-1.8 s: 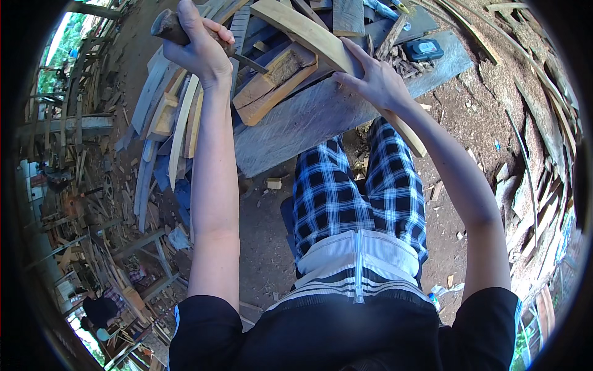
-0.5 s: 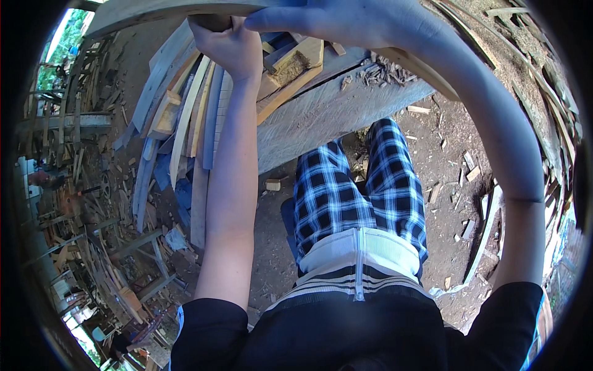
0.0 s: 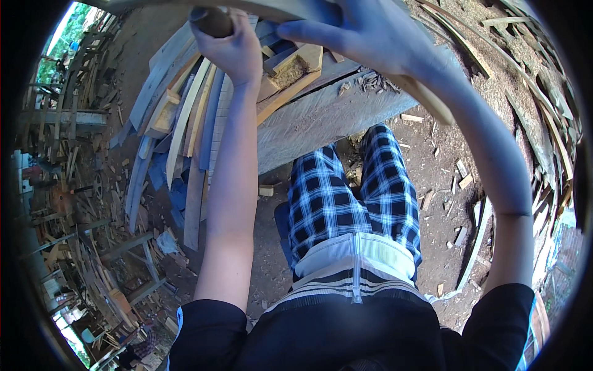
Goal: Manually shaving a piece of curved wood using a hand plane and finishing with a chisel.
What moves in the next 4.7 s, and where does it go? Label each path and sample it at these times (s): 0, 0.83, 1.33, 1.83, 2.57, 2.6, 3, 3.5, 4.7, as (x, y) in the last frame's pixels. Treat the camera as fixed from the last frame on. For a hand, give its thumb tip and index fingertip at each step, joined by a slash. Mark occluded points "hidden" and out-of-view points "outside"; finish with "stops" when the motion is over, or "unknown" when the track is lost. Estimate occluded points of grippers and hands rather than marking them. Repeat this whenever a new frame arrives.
wooden-handled chisel: (221, 28) (218, 38) (238, 11) (250, 12) (218, 63) (217, 67) (224, 51) (234, 17) (282, 10)
long pale wooden batten: (320, 13) (339, 70) (341, 68) (335, 8) (354, 65) (353, 71) (346, 78) (348, 82) (370, 11)
left hand: (241, 8)/(214, 7) (206, 6)/(200, 20) outside outside (203, 34)/(205, 44) (196, 43)/(199, 52) (207, 19)/(210, 32) outside/(235, 4) outside
right hand: (296, 32)/outside (331, 88)/(341, 51) (330, 80)/(342, 48) (307, 13)/outside (342, 80)/(353, 44) (342, 88)/(353, 53) (342, 100)/(353, 66) (341, 102)/(351, 66) (309, 13)/outside

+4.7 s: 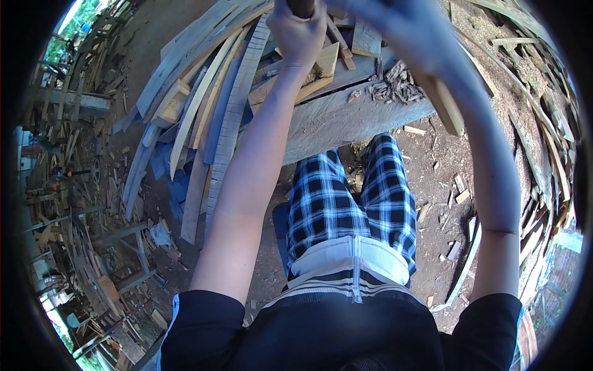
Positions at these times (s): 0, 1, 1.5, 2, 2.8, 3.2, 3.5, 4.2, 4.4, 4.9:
wooden-handled chisel: (301, 11) (235, 51) (234, 43) (271, 6) (281, 8) (293, 5) (294, 7) (240, 56) (239, 57) (265, 2)
long pale wooden batten: (394, 23) (349, 75) (350, 78) (352, 82) (357, 82) (432, 24) (442, 36) (358, 78) (353, 79) (354, 80)
left hand: outside (214, 25)/(213, 33) (217, 11)/(219, 27) outside outside outside outside (219, 29)/(222, 39) (214, 31)/(220, 43) outside
right hand: (337, 18)/outside (339, 89)/(355, 58) (343, 96)/(358, 62) (342, 96)/(357, 63) (344, 89)/(356, 63) outside outside (345, 85)/(360, 61) (342, 92)/(358, 63) (341, 93)/(358, 63)

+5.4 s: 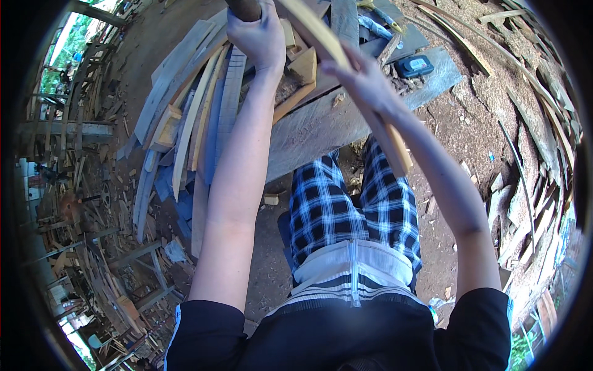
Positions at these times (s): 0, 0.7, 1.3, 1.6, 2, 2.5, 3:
wooden-handled chisel: (248, 13) (265, 20) (229, 44) (228, 47) (227, 50) (239, 34) (172, 103)
long pale wooden batten: (347, 70) (399, 41) (335, 81) (330, 83) (331, 84) (338, 16) (294, 64)
left hand: outside (284, 1)/outside (228, 13)/(225, 31) (222, 11)/(224, 23) (231, 18)/(228, 32) (252, 10)/(240, 15) (169, 81)/(161, 84)
right hand: (322, 68)/(338, 40) outside (320, 94)/(332, 59) (318, 97)/(331, 61) (318, 100)/(330, 64) (268, 21)/outside (296, 78)/(296, 45)

